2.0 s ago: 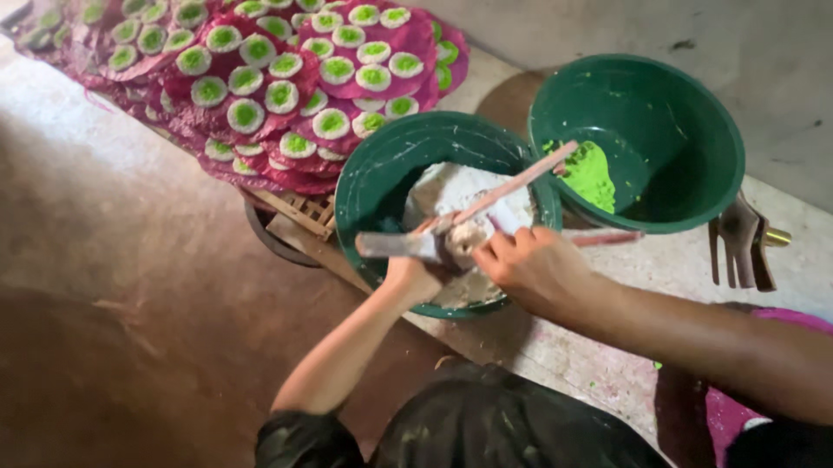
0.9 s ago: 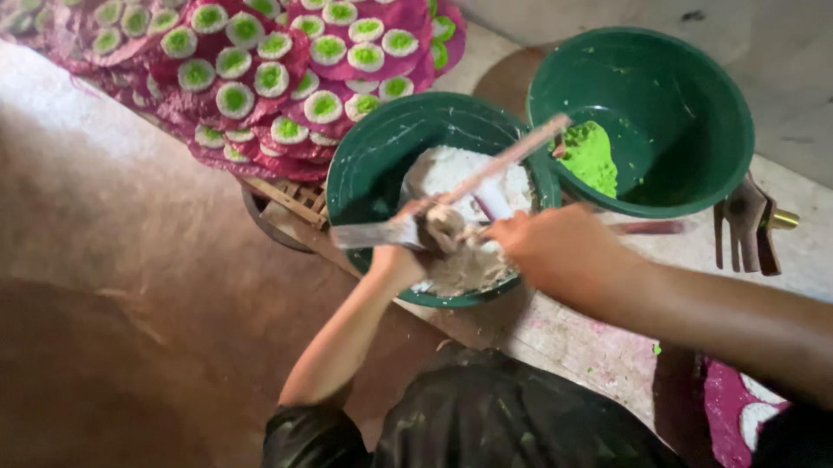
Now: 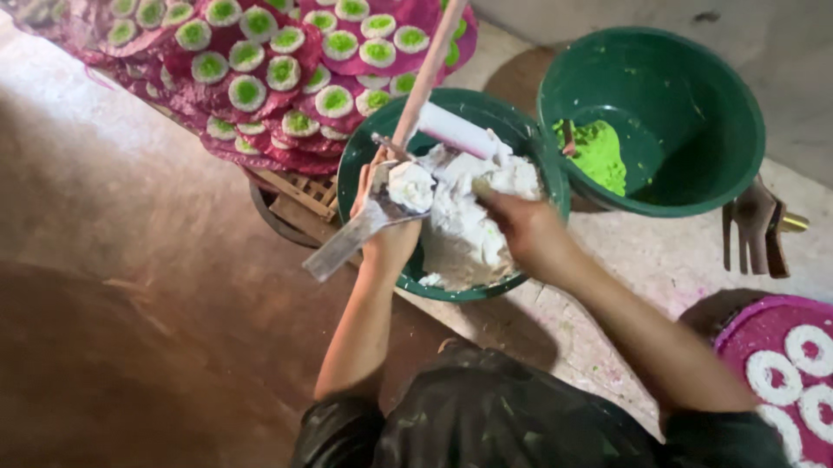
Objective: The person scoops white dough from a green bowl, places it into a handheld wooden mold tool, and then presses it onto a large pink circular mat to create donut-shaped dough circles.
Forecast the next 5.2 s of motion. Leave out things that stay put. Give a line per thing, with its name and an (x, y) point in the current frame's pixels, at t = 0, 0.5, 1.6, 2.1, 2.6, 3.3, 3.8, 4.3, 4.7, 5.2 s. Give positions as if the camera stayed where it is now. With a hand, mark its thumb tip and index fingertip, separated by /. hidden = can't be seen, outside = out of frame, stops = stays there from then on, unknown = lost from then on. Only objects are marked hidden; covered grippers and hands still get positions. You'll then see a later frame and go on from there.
grey wooden dough press with brass nozzle: (404, 186) (404, 169) (365, 169) (565, 271) (722, 449) outside outside outside outside (778, 404)
reddish wooden-handled spatula for white dough: (482, 192) (482, 222) stops
round pink mat with dough rings: (787, 383) (787, 383) (787, 383) (787, 383) (787, 383) (753, 398) (704, 376) (762, 374) (767, 364) (767, 364)
left hand: (417, 187)/(394, 159) (414, 185)/(398, 154) (373, 208)/(374, 184) (521, 309)/(552, 275) (706, 463)/(714, 451) (668, 409)/(632, 348) (677, 270)/(686, 254) (698, 367)/(693, 345) (701, 366)/(696, 337) (717, 305)/(741, 300)
right hand: (495, 218)/(469, 179) (490, 236)/(480, 212) (501, 233)/(491, 217) (693, 237)/(649, 190) outside outside outside outside outside/(810, 459) outside

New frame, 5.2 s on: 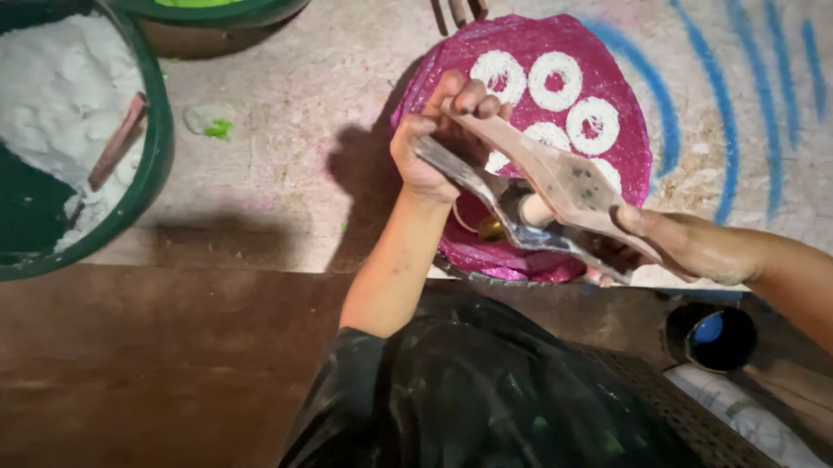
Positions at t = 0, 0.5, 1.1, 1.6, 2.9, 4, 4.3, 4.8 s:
grey wooden dough press with brass nozzle: (540, 198) (523, 193) (506, 165) (618, 176) (646, 157) (472, 61) (447, 71) (637, 66)
thin white ring mold: (657, 209) (657, 209) (657, 209) (480, 207) (449, 98) (443, 117) (443, 117) (453, 109)
left hand: (425, 120)/(451, 94) (393, 111)/(413, 120) (377, 77)/(407, 84) (478, 173)/(467, 133) (457, 94)/(407, 24) outside/(371, 11) outside/(346, 10) (453, 153)/(444, 60)
right hand: (620, 216)/(592, 252) (576, 208)/(577, 255) (554, 195)/(551, 221) (697, 206)/(644, 242) (711, 216)/(626, 196) (523, 84)/(540, 121) (496, 91)/(503, 126) (704, 110)/(639, 142)

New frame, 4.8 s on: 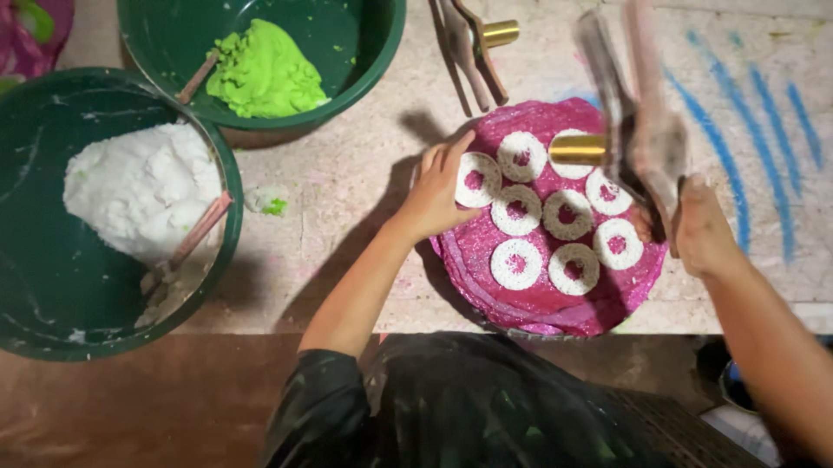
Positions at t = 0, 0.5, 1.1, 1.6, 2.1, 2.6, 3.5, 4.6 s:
grey wooden dough press with brass nozzle: (633, 151) (441, 210) (355, 220) stops
brown wooden dough press with green stains: (471, 44) (471, 44) (471, 44) outside (548, 124) (540, 117) (587, 99) (590, 159)
thin white ring mold: (474, 179) (351, 225) (337, 265) stops
left hand: (474, 215)/(464, 139) (368, 248)/(322, 193) (329, 286)/(298, 251) (397, 157)/(400, 116) (458, 38)/(469, 67) (458, 36)/(464, 61) (503, 29)/(504, 54) (523, 183)/(512, 135)
right hand: (694, 181)/(640, 203) (485, 266)/(504, 225) (422, 153)/(445, 130) (518, 37)/(526, 43) (571, 142)/(569, 179) (553, 143)/(549, 158) (596, 130)/(591, 148) (600, 171)/(573, 172)

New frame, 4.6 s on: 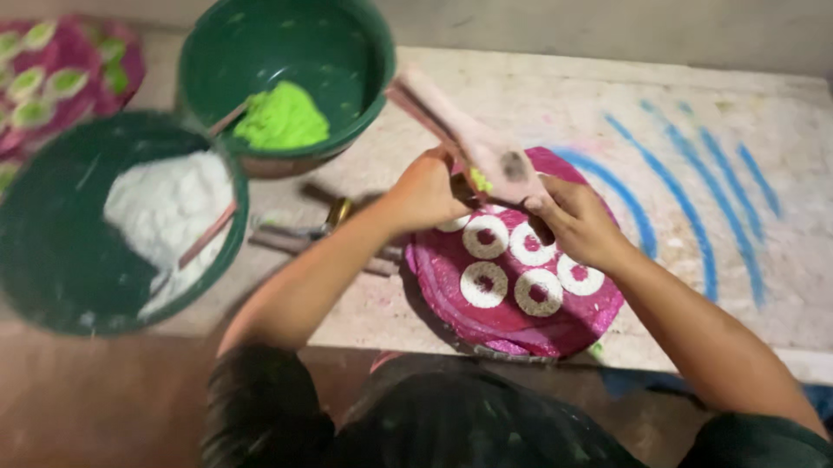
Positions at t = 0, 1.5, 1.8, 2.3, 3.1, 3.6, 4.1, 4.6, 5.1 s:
brown wooden dough press with green stains: (495, 166) (214, 230) (282, 216) (289, 138) (239, 156) (161, 64) (183, 40) (192, 41) (203, 37)
wooden-handled spatula for green dough: (228, 120) (228, 120) (228, 120) (228, 120) (228, 120) (228, 120) (292, 68) (293, 96) (299, 133)
left hand: (479, 209)/(472, 172) (195, 241)/(229, 228) (299, 227)/(321, 228) (335, 174)/(324, 151) (274, 198)/(272, 182) (207, 101)/(202, 92) (224, 61)/(196, 33) (232, 64)/(200, 38) (240, 63)/(233, 53)
right hand: (536, 196)/(522, 202) (387, 280)/(407, 265) (372, 161)/(359, 139) (317, 186)/(331, 165) (366, 143)/(356, 129) (268, 70)/(251, 50) (329, 70)/(333, 73) (313, 101)/(320, 108) (325, 140)/(327, 146)

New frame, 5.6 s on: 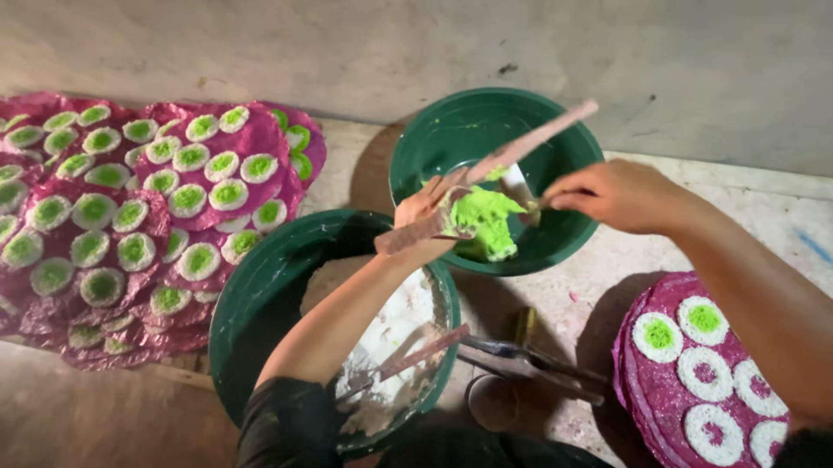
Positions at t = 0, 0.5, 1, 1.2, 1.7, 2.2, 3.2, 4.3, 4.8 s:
brown wooden dough press with green stains: (458, 205) (445, 196) (473, 205) (462, 199) (468, 202) (450, 163) (438, 152) outside (573, 444)
wooden-handled spatula for green dough: (553, 202) (560, 196) (564, 209) (562, 208) (562, 200) (494, 209) (532, 170) (459, 238) (459, 238)
left hand: (472, 220)/(468, 180) (457, 216)/(450, 202) (493, 227)/(488, 198) (470, 221)/(460, 188) (486, 217)/(485, 185) (463, 184)/(450, 144) (448, 184)/(436, 143) outside outside/(550, 413)
right hand: (551, 203)/(545, 205) (562, 205)/(558, 203) (504, 227)/(502, 216) (554, 216)/(550, 215) (498, 220)/(498, 218) (492, 219)/(491, 198) (544, 190)/(533, 170) outside outside

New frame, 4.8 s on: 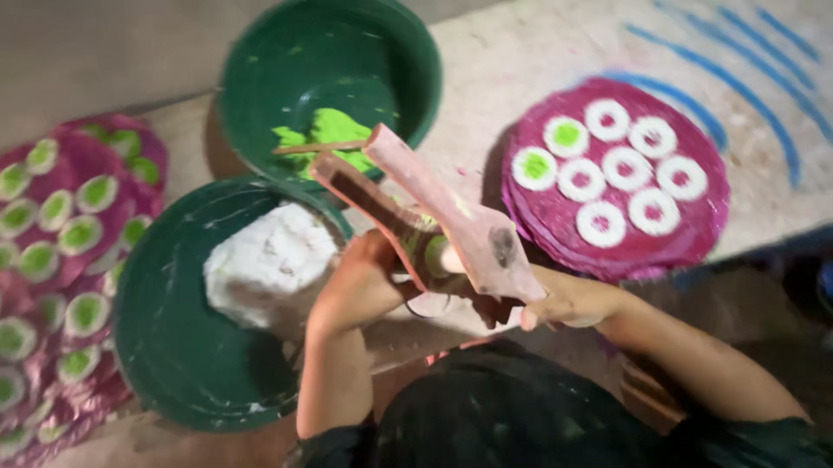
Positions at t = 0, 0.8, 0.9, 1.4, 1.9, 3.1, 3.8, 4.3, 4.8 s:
brown wooden dough press with green stains: (458, 247) (740, 172) (736, 158) (673, 186) (619, 188) (623, 135) (672, 140) (693, 155) (698, 186)
left hand: (440, 290)/(430, 231) (531, 226)/(500, 198) (531, 221)/(499, 191) (570, 160)/(596, 125) (520, 170)/(539, 165) (534, 105)/(554, 108) (586, 97)/(605, 103) (608, 103)/(628, 104) (607, 141)/(628, 147)
right hand: (532, 325)/(481, 284) (814, 238)/(703, 225) (820, 219)/(701, 207) (735, 171)/(695, 220) (669, 193)/(674, 228) (669, 145)/(676, 180) (717, 148)/(731, 186) (736, 163)/(709, 201) (753, 194)/(758, 231)

